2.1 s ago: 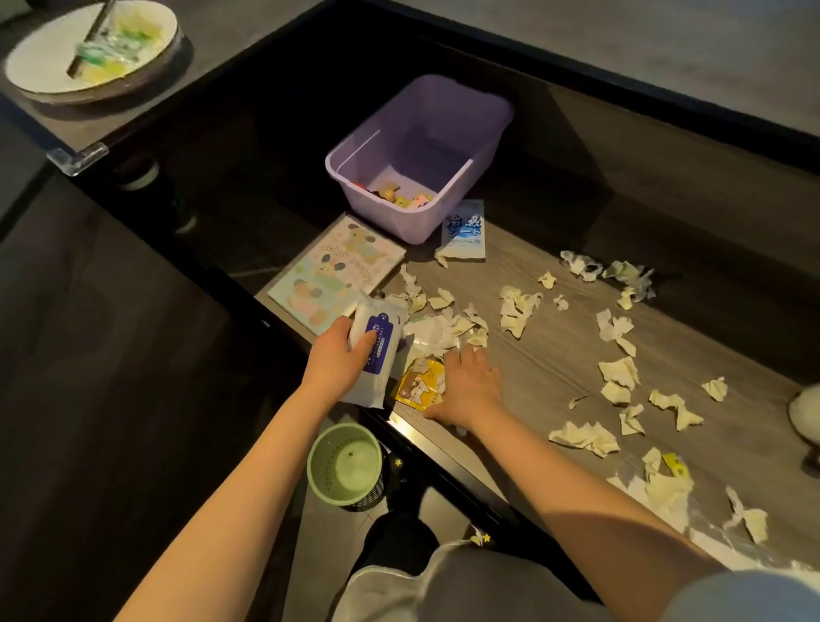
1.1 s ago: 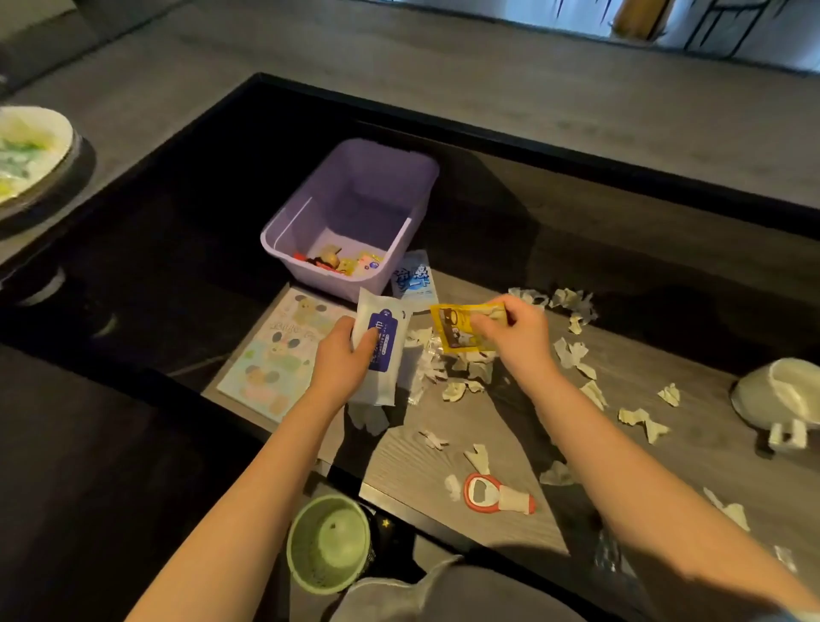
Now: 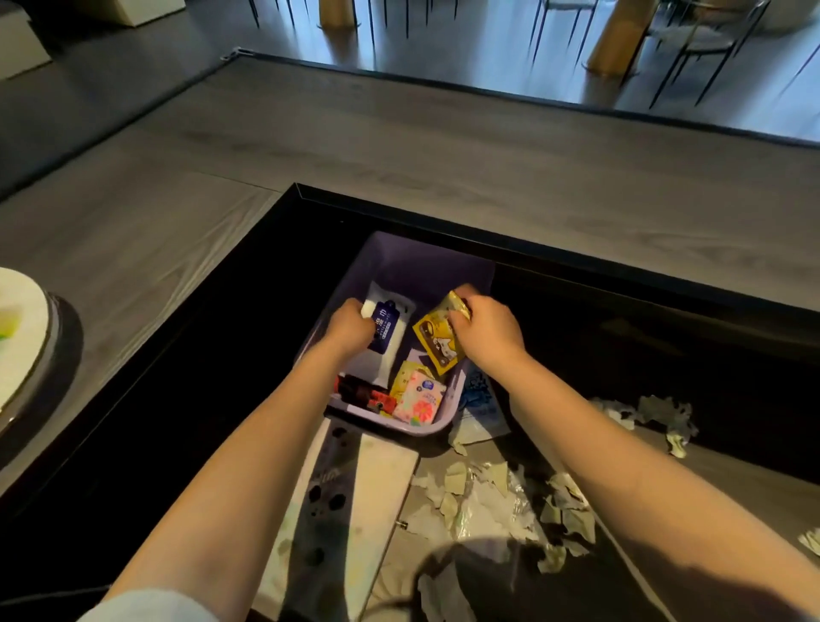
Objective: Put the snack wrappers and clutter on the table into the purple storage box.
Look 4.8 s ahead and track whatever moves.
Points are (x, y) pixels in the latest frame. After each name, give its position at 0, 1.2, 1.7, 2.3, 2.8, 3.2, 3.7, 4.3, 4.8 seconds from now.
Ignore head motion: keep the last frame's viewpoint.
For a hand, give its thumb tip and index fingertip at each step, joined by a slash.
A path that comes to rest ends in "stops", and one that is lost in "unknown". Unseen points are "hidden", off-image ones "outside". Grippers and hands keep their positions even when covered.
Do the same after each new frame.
white wipes pack with dark blue label: (382, 331) (396, 344) stops
yellow snack packet: (442, 335) (381, 380) (377, 365) stops
light blue cooling wipe packet: (478, 405) (478, 405) (478, 405) (476, 389) (527, 395) (491, 464) (433, 483) (431, 480) (426, 479)
left hand: (367, 320)/(365, 316) (353, 369)/(344, 333) (427, 399)/(415, 373) (444, 415)/(433, 399) (444, 408)/(433, 377) (495, 469)/(484, 440) (426, 470)/(420, 453) stops
right hand: (451, 306)/(450, 297) (383, 366)/(375, 333) (501, 375)/(501, 355) (463, 417)/(488, 407) (535, 417)/(530, 402) (510, 495)/(502, 474) (489, 556)/(468, 505) (530, 506)/(537, 474) (527, 487)/(527, 492)

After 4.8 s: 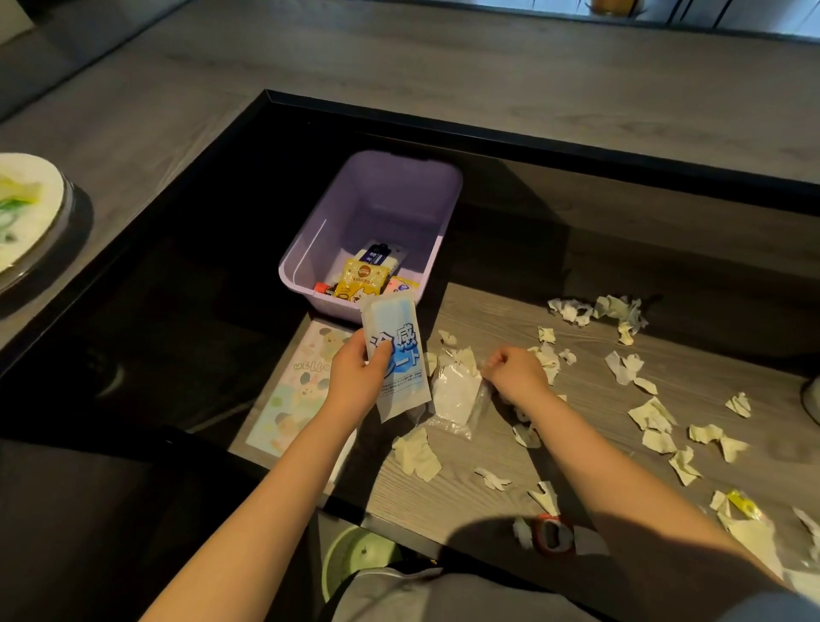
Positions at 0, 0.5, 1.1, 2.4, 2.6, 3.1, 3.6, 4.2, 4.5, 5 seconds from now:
light blue cooling wipe packet: (396, 354) (398, 335) (327, 231) (362, 272) (360, 270) (353, 267) stops
clear plastic bag with white pad: (457, 394) (478, 330) (398, 235) (386, 290) (392, 289) stops
red and white bottle opener: (565, 537) (565, 537) (565, 537) (565, 537) (565, 537) (565, 537) (565, 537) (575, 531) (573, 526) (596, 486)
clear plastic bag with white card: (750, 541) (750, 541) (750, 541) (750, 541) (750, 541) (750, 541) (750, 541) (750, 541) (732, 600) (719, 541)
left hand: (387, 336)/(384, 328) (390, 320)/(390, 311) (311, 216)/(306, 213) (359, 283)/(347, 253) (367, 283)/(352, 248) (452, 353)/(440, 308) (572, 479)/(549, 430) (587, 561)/(558, 515) (588, 557)/(556, 521) (603, 500)/(592, 494)
right hand: (488, 366)/(486, 369) (493, 318)/(497, 319) (426, 199)/(423, 196) (387, 280)/(388, 246) (401, 286)/(407, 249) (514, 355)/(513, 321) (640, 466)/(621, 436) (729, 568)/(730, 543) outside/(721, 519) (708, 538)/(692, 504)

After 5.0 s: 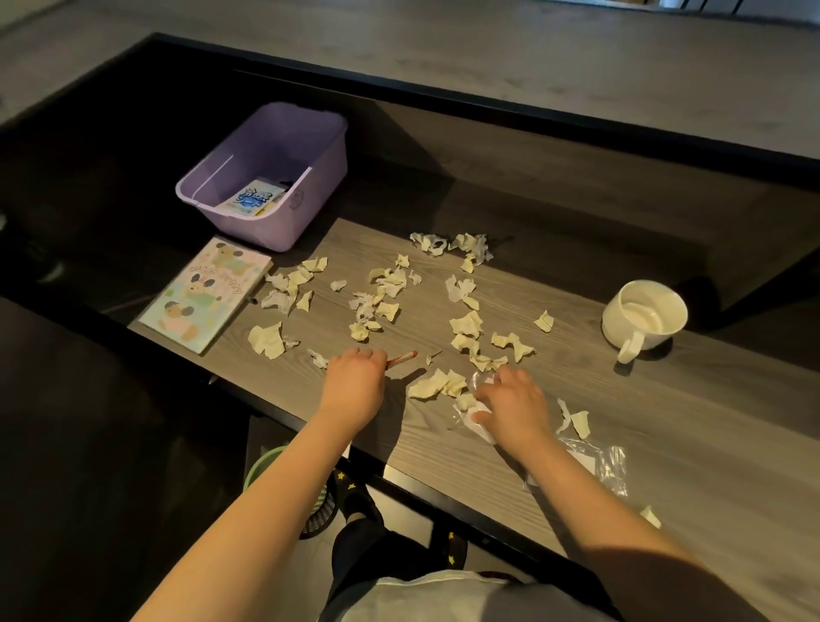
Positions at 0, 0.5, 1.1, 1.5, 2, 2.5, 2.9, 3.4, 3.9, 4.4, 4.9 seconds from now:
red and white bottle opener: (391, 363) (390, 345) (381, 350) (355, 320) (305, 259) (217, 180) (237, 183) (255, 208) stops
clear plastic bag with white card: (483, 413) (475, 412) (464, 387) (452, 335) (369, 272) (285, 195) (259, 188) (276, 215) (262, 205) (272, 206) (272, 206)
left hand: (380, 364)/(379, 363) (379, 348)/(374, 354) (373, 358)/(369, 368) (358, 321)/(356, 328) (295, 252)/(295, 256) (206, 171)/(208, 168) (231, 181)/(226, 187) (231, 203)/(231, 200) (231, 184)/(228, 176) (248, 202)/(246, 181) (366, 306)/(363, 285)
right hand: (472, 409)/(473, 387) (465, 436)/(474, 384) (482, 401)/(481, 395) (460, 318)/(458, 321) (367, 241)/(369, 228) (275, 165)/(282, 164) (270, 164)/(270, 159) (283, 222)/(280, 178) (259, 194)/(265, 176) (301, 215)/(310, 193) (442, 310)/(447, 290)

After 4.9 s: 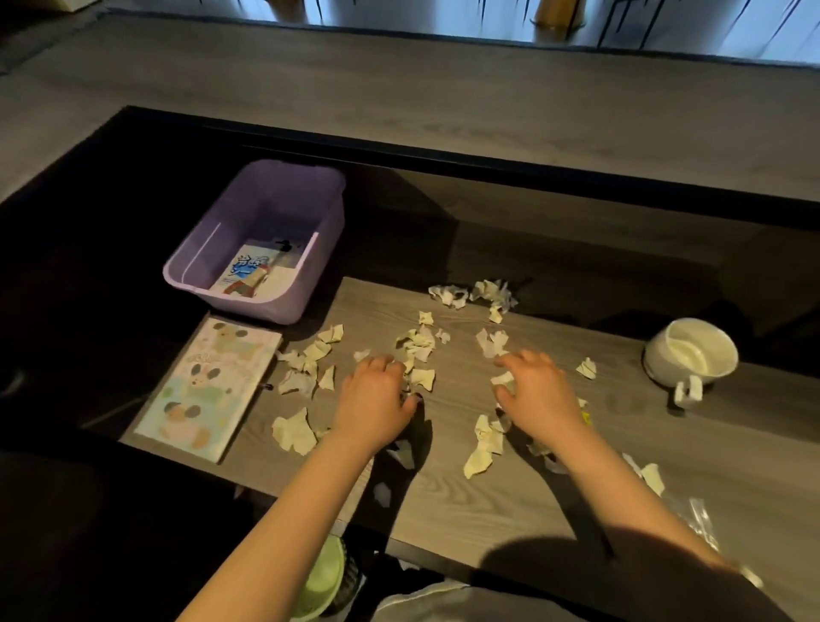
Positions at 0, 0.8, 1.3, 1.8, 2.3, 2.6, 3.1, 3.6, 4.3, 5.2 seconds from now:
small yellow wrapper: (586, 415) (585, 417) (562, 428) (541, 435) (527, 466) (537, 469) (472, 432) (322, 348) (219, 254) (234, 274)
clear plastic bag with white tissue: (693, 519) (693, 519) (693, 519) (693, 519) (675, 551) (662, 536) (581, 502) (393, 383) (244, 236) (264, 280)
left hand: (415, 391)/(403, 364) (510, 446)/(495, 410) (534, 421)/(530, 413) (525, 438)/(531, 458) (513, 466)/(512, 483) (521, 470)/(522, 489) (456, 434)/(457, 449) (306, 355)/(311, 367) (204, 257)/(203, 270) (232, 265)/(226, 262)
right hand: (496, 382)/(494, 356) (579, 425)/(582, 426) (542, 439)/(546, 449) (543, 433)/(539, 451) (622, 553)/(597, 482) (622, 536)/(600, 493) (510, 455)/(517, 439) (374, 336)/(390, 333) (271, 226)/(262, 213) (268, 273)/(264, 245)

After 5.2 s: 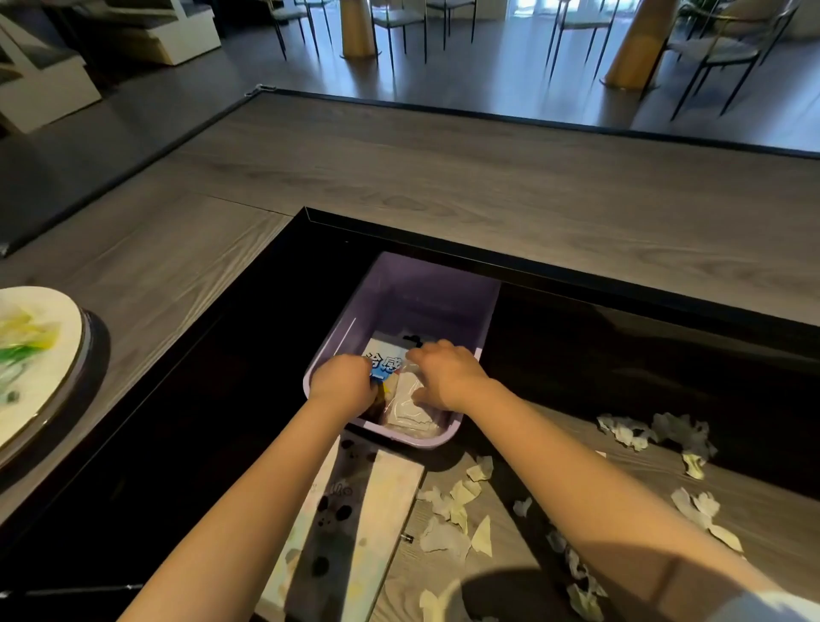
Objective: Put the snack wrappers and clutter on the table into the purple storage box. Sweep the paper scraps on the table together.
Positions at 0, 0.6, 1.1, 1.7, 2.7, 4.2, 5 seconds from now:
torn paper scraps: (564, 532) (564, 532) (601, 538) (653, 545) (609, 534) (610, 541) (612, 546)
left hand: (371, 376)/(361, 368) (397, 492)/(392, 466) (472, 621)/(436, 536) (538, 604)/(513, 534) outside outside/(734, 593) (702, 582)/(654, 513)
right hand: (415, 391)/(407, 352) (483, 479)/(470, 447) (445, 531)/(425, 491) (559, 543)/(536, 497) outside/(755, 577) (815, 598)/outside (688, 455)/(695, 415)

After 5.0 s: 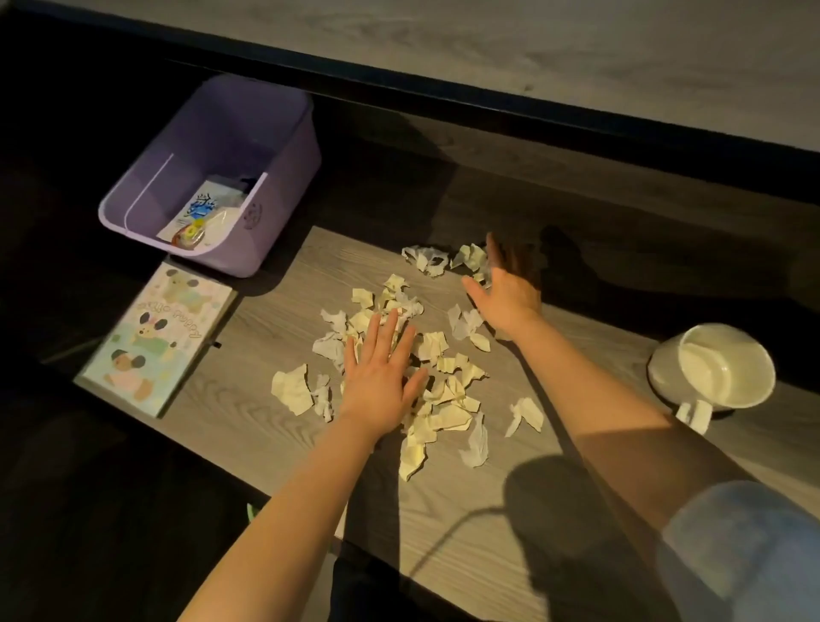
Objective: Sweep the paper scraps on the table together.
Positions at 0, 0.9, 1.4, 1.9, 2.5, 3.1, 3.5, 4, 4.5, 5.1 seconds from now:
torn paper scraps: (413, 359) (397, 350) (395, 351) (407, 358) (407, 358) (399, 351) (402, 350) (401, 349) (407, 350) (398, 353)
left hand: (426, 364)/(409, 317) (402, 418)/(386, 368) (407, 489)/(389, 419) (449, 556)/(444, 491) (425, 576)/(404, 508) (349, 490)/(331, 424) (369, 466)/(353, 394) (381, 456)/(380, 427) (372, 450)/(358, 425) (361, 451)/(352, 446)
right hand: (464, 274)/(489, 241) (428, 358)/(431, 307) (444, 421)/(453, 365) (524, 540)/(547, 487) (492, 578)/(497, 497) (375, 442)/(388, 390) (381, 454)/(396, 410) (432, 438)/(454, 399) (422, 465)/(477, 399) (436, 445)/(441, 438)

